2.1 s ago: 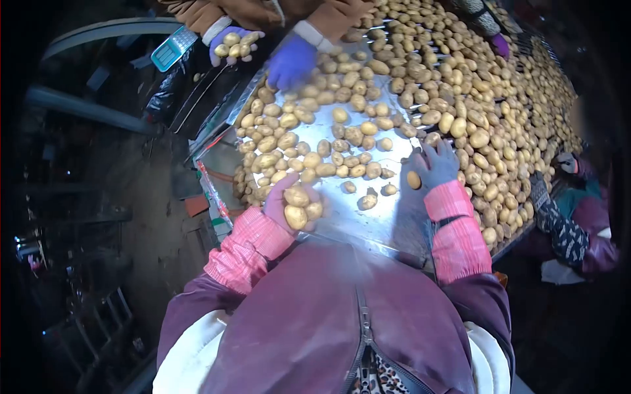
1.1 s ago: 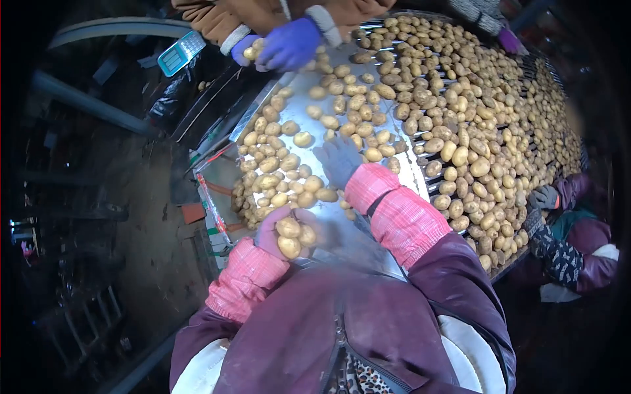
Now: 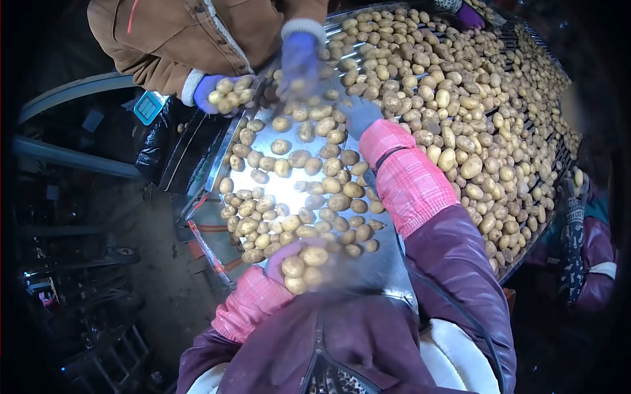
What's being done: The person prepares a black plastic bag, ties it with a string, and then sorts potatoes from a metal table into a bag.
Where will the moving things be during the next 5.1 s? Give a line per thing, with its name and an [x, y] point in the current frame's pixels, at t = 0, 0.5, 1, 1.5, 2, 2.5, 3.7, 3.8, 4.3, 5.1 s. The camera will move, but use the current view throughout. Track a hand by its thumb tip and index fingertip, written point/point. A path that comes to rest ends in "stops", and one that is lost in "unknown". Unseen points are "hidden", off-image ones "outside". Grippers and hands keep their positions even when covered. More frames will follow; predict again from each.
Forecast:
handful of yellow potatoes: [305, 269] [311, 257] [309, 257] [295, 273] [304, 277] [307, 278] [313, 285] [321, 284] [325, 278] [326, 281]
left hand: [306, 256]/[327, 244] [308, 224]/[329, 226] [303, 231]/[327, 237] [283, 248]/[309, 246] [299, 252]/[318, 259] [306, 253]/[324, 259] [315, 259]/[336, 267] [324, 258]/[344, 266] [326, 254]/[346, 261] [326, 258]/[350, 260]
right hand: [349, 117]/[338, 106] [323, 237]/[312, 224] [390, 153]/[385, 130] [359, 141]/[358, 128] [459, 282]/[460, 263] [404, 323]/[406, 316] [398, 349]/[403, 350] [404, 345]/[407, 347] [423, 204]/[434, 186] [411, 174]/[406, 159]

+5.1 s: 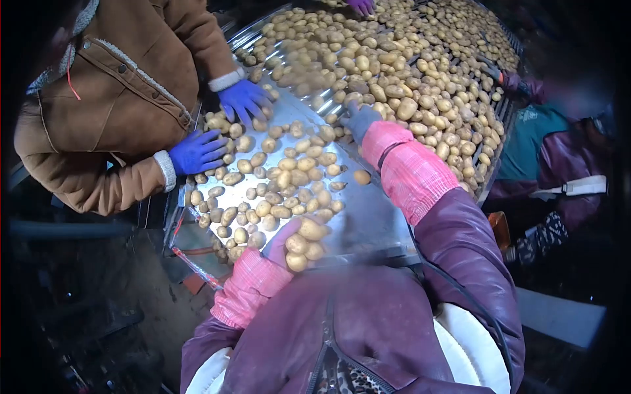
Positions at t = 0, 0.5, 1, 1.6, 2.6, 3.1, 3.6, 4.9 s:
handful of yellow potatoes: [306, 243] [338, 256] [435, 330] hidden hidden hidden hidden hidden
oblong yellow potato: hidden [395, 235] [457, 337] hidden hidden hidden hidden hidden
handful of yellow potatoes: hidden hidden hidden hidden hidden [317, 232] [318, 223] [310, 211]
left hand: [297, 222]/[320, 219] [340, 230]/[357, 237] [452, 317]/[446, 332] [455, 340]/[448, 342] [317, 263]/[317, 249] [320, 208]/[332, 210] [318, 194]/[334, 184] [293, 181]/[322, 179]
right hand: [353, 134]/[345, 123] [389, 243]/[386, 227] [456, 344]/[451, 332] [431, 343]/[431, 339] [397, 175]/[410, 159] [382, 176]/[382, 155] [362, 170]/[359, 156] [336, 147]/[338, 130]

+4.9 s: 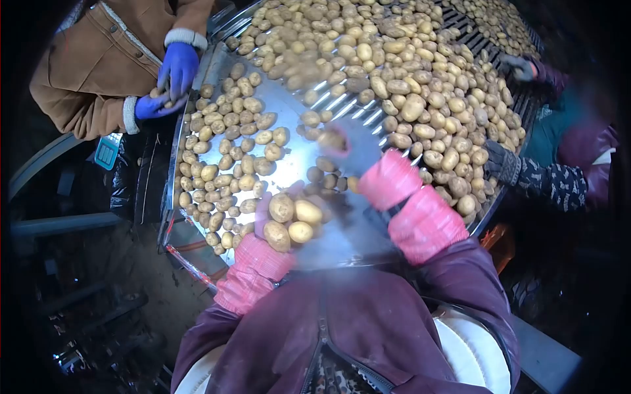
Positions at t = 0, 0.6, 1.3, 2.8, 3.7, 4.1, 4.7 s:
handful of yellow potatoes: [291, 222] [296, 246] [292, 253] [379, 332] hidden hidden hidden
yellow potato: [332, 141] [312, 223] [306, 231] [396, 327] hidden hidden hidden
left hand: [273, 188]/[307, 186] [279, 219]/[308, 208] [286, 228]/[311, 215] [393, 315]/[398, 326] [428, 347]/[422, 343] [380, 290]/[383, 277] [322, 252]/[328, 241]
right hand: [324, 150]/[328, 130] [310, 134]/[308, 119] [401, 150]/[401, 132] [403, 344]/[402, 325] [428, 344]/[432, 339] [450, 277]/[465, 261] [433, 193]/[452, 175]

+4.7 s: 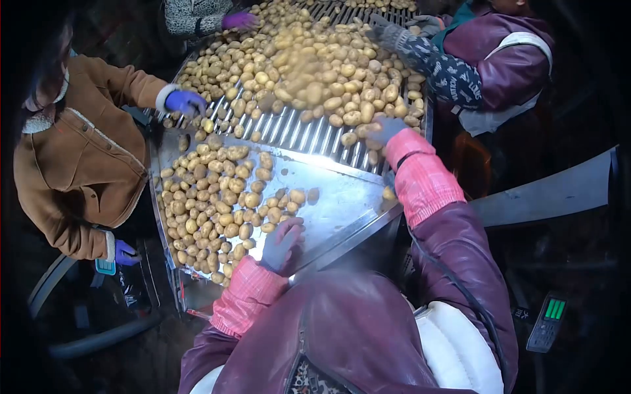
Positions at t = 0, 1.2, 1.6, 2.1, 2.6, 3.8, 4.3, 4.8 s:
handful of large potatoes: hidden [317, 220] [313, 228] [320, 225] [320, 223] [296, 236] [293, 239] [289, 238]
oblong brown potato: hidden [389, 147] [413, 159] hidden hidden hidden hidden hidden
left hand: [297, 228]/[301, 221] [310, 200]/[321, 197] [305, 208]/[317, 206] [317, 217]/[322, 208] [309, 202]/[326, 201] [276, 212]/[300, 202] [271, 218]/[300, 207] [258, 212]/[285, 192]
right hand: [364, 140]/[374, 119] [387, 146]/[385, 141] [414, 148]/[403, 140] [397, 220]/[393, 220] [371, 189]/[366, 175] [332, 185]/[327, 174] [371, 168]/[372, 156] [328, 207]/[321, 189]

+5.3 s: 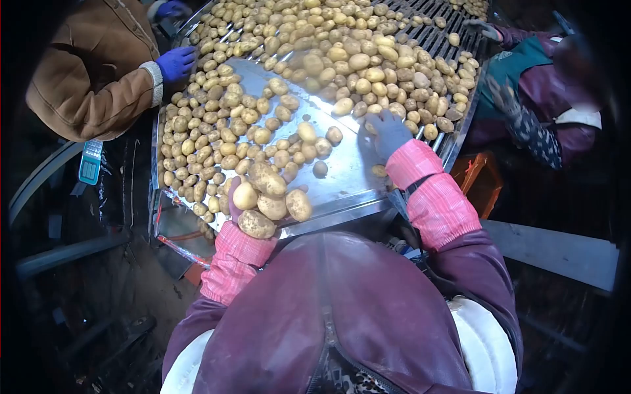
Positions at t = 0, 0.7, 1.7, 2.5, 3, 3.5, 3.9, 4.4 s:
handful of large potatoes: [268, 201] [238, 212] [365, 244] [454, 301] hidden hidden hidden hidden
left hand: [237, 170]/[270, 151] [213, 187]/[239, 174] [375, 225]/[385, 236] [469, 287]/[463, 296] [438, 287]/[437, 285] [325, 233]/[326, 222] [294, 210]/[295, 203] [302, 219]/[299, 208]
right hand: [371, 134]/[372, 121] [290, 143]/[299, 123] [387, 240]/[384, 215] [460, 305]/[462, 295] [445, 281]/[449, 273] [398, 186]/[411, 151] [352, 166]/[351, 132] [392, 189]/[387, 177]

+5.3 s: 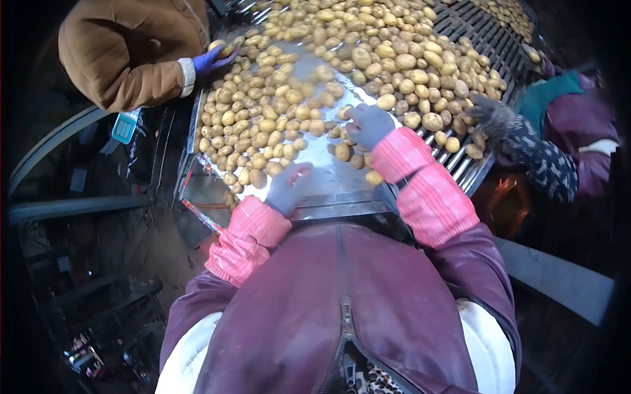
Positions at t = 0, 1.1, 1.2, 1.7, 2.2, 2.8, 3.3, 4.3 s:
handful of yellow potatoes: hidden [293, 191] [290, 192] [283, 174] [290, 149] [303, 150] [296, 159] [288, 186]
round yellow potato: hidden hidden hidden hidden hidden hidden [362, 83] [302, 171]
left hand: [308, 175]/[309, 170] [291, 172]/[300, 165] [288, 173]/[297, 165] [275, 148]/[291, 142] [284, 129]/[300, 128] [282, 126]/[316, 134] [273, 131]/[305, 135] [270, 156]/[307, 157]
right hand: [354, 127]/[352, 120] [329, 159]/[328, 141] [319, 157]/[313, 140] [321, 99]/[311, 82] [345, 70]/[347, 59] [364, 55]/[367, 44] [370, 74]/[367, 63] [371, 76]/[376, 68]

